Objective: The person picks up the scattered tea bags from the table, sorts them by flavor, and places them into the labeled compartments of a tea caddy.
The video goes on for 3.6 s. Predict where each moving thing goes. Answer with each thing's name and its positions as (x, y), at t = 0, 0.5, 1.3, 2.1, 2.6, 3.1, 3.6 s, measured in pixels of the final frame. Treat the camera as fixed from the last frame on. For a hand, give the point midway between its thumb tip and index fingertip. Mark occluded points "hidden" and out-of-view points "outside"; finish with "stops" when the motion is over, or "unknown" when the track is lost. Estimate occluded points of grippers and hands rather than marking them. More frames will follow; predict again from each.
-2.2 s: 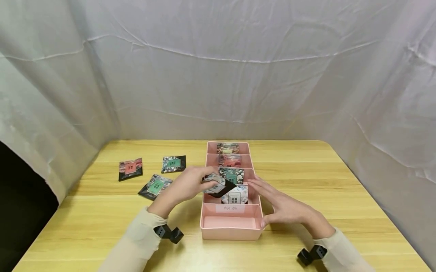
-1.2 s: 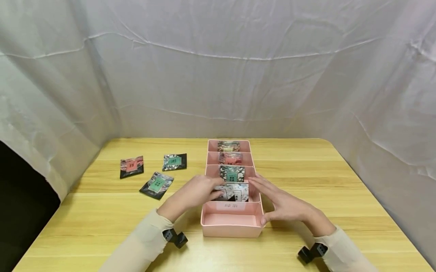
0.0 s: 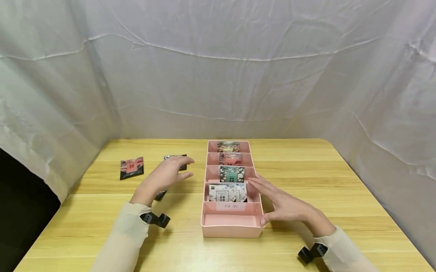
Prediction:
green and gray tea bag: (160, 196) (160, 196) (157, 186) (160, 182) (169, 173) (183, 169) (194, 170)
left hand: (196, 168) (176, 169) (162, 179) (161, 175) (167, 166) (179, 161) (189, 163)

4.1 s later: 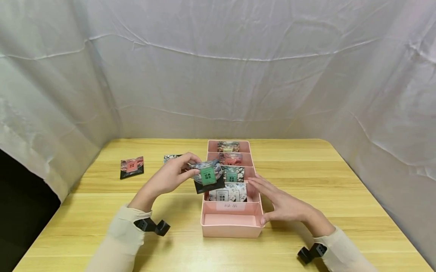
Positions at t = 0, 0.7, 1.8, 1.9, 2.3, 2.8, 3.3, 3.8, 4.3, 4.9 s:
green and gray tea bag: (208, 176) (224, 195) (233, 217) stops
left hand: (202, 169) (219, 186) (230, 210) (229, 211) (227, 212) (229, 208) (224, 193) (213, 178) (204, 171) (196, 168)

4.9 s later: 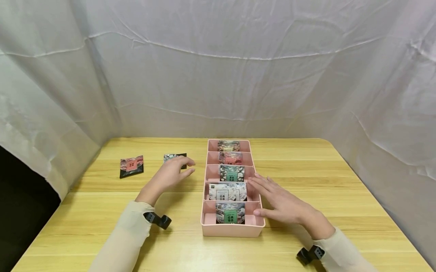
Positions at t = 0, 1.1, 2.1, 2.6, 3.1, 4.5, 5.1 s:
teal floral tea bag: (175, 156) (175, 162) (177, 161) (179, 161) (182, 162) (180, 158) (188, 153)
left hand: (196, 167) (177, 160) (174, 159) (175, 161) (178, 161) (179, 152) (185, 147)

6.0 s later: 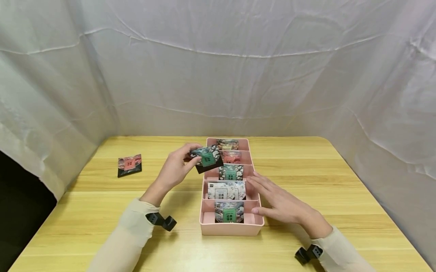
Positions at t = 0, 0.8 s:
teal floral tea bag: (207, 159) (224, 167)
left hand: (203, 152) (220, 161)

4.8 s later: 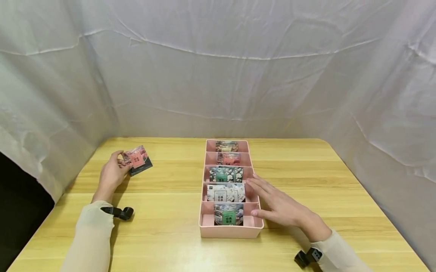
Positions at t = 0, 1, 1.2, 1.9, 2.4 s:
red and black tea bag: (138, 160) (145, 158) (148, 155) (169, 153) (192, 149)
left hand: (128, 158) (137, 151) (139, 149) (161, 147) (184, 142)

